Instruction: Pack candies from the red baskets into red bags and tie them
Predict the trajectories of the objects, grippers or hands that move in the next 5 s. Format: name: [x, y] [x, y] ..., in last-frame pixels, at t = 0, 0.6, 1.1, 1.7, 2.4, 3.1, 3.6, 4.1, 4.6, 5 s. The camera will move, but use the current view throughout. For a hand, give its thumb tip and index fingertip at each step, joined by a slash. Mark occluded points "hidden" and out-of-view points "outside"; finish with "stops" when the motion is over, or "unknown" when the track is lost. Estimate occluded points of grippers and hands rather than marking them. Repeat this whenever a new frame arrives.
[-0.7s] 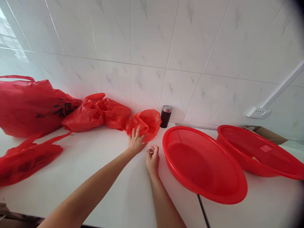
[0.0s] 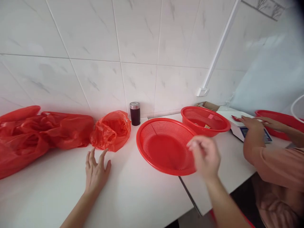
red perforated plastic basket: [205, 122] [204, 121] [211, 116] [162, 140] [139, 154] [158, 152] stops
red perforated plastic basket: [167, 146] [167, 146] [167, 146] [200, 128] [182, 127] [190, 121] stops
yellow and white candy packet: [207, 127] [207, 127] [207, 127] [207, 127] [207, 127] [207, 127] [164, 145] [91, 169] [98, 168] [98, 169]
left hand: [109, 161]/[107, 150] [119, 165]/[117, 155] [160, 155]/[159, 150] [139, 167]/[141, 164] [129, 180]/[132, 169] [130, 172]/[132, 168] [126, 172]/[130, 171] [86, 167]/[91, 171] [88, 171]/[91, 177] [88, 170]/[91, 178]
right hand: [193, 146]/[192, 142] [208, 133]/[213, 133] [231, 146]/[233, 141] [201, 165]/[200, 161] [178, 178]/[175, 174] [174, 160]/[174, 154] [165, 150]/[168, 150] [96, 172]/[101, 171] [108, 161]/[106, 173] [111, 160]/[108, 174]

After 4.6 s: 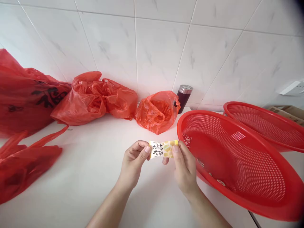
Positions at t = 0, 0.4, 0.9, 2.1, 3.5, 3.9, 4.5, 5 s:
red perforated plastic basket: [235, 161] [235, 161] [235, 161] [235, 161] [231, 153] [241, 152] [264, 157] [264, 157]
yellow and white candy packet: [163, 149] [164, 150] [164, 151] [165, 150] [246, 146] stops
open red bag holding spare bags: [158, 112] [158, 112] [158, 112] [158, 112] [158, 112] [158, 112] [157, 111] [146, 124]
left hand: [150, 147]/[149, 154] [151, 147]/[150, 155] [151, 146]/[150, 156] [152, 144]/[151, 153] [155, 144]/[155, 150] [155, 144]/[155, 150] [160, 146]/[159, 152] [160, 149]/[159, 141]
right hand: [175, 146]/[170, 158] [176, 145]/[171, 160] [175, 143]/[172, 160] [176, 146]/[171, 161] [236, 187]/[225, 178] [237, 176]/[236, 177] [173, 119]/[166, 113] [157, 134]/[158, 135]

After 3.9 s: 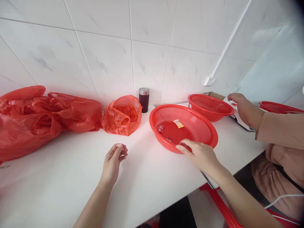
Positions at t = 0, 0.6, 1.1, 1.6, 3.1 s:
red perforated plastic basket: [183, 129] [194, 128] stops
open red bag holding spare bags: [122, 115] [121, 116] [111, 130] [116, 118] [121, 120]
thin red plastic bag: hidden hidden [121, 132] [148, 143] [148, 160]
left hand: [122, 145]/[124, 150] [127, 145]/[128, 150] [129, 148]/[128, 141] [129, 126]/[126, 120] [132, 172]/[132, 166]
right hand: [179, 145]/[182, 146] [137, 119]/[131, 116] [126, 136]/[128, 137] [158, 162]/[157, 159] [174, 178]/[168, 163]

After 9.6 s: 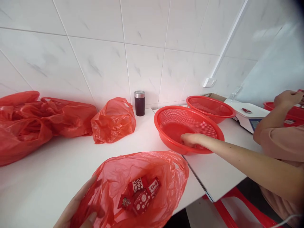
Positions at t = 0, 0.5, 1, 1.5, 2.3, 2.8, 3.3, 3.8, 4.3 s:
yellow and white candy packet: hidden hidden [182, 119] [138, 162] [145, 151] [140, 172] [134, 198] [134, 198] [135, 187]
thin red plastic bag: hidden hidden [138, 193] [138, 204] [141, 200] [134, 206] [135, 210] [128, 222] [119, 218]
right hand: [191, 151]/[188, 149] [196, 151]/[192, 150] [184, 127]/[182, 125] [137, 178]/[122, 161] [137, 169]/[131, 144] [141, 185]/[125, 170] [180, 180]/[174, 157] [177, 185]/[168, 163] [143, 185]/[140, 179]

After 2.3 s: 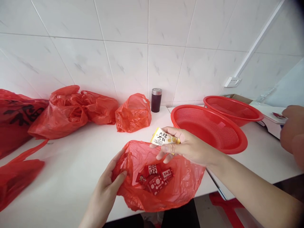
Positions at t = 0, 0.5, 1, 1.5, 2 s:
yellow and white candy packet: [164, 138] [158, 155] [153, 175] [153, 175] [152, 169]
thin red plastic bag: [159, 177] [154, 180] [155, 181] [152, 185] [143, 184]
left hand: [127, 165]/[124, 150] [127, 167]/[123, 151] [120, 190]/[112, 166] [114, 190]/[115, 190] [117, 192]/[121, 186]
right hand: [161, 147]/[154, 130] [161, 163]/[148, 150] [196, 166]/[190, 147] [194, 165]/[186, 148] [158, 169]/[156, 164]

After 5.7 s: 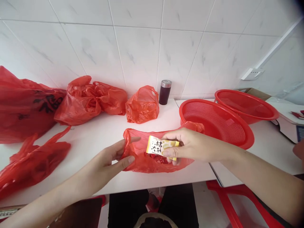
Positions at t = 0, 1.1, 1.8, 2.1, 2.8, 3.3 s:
yellow and white candy packet: [162, 148] [158, 155] [158, 154] [158, 154] [155, 150] [152, 146]
thin red plastic bag: [154, 155] hidden [160, 167] [159, 167] [157, 162] [159, 160]
right hand: [163, 153]/[161, 155] [158, 161]/[153, 159] [159, 161]/[148, 155] [159, 161]/[149, 158] [156, 157]/[152, 150] [156, 153]/[149, 144]

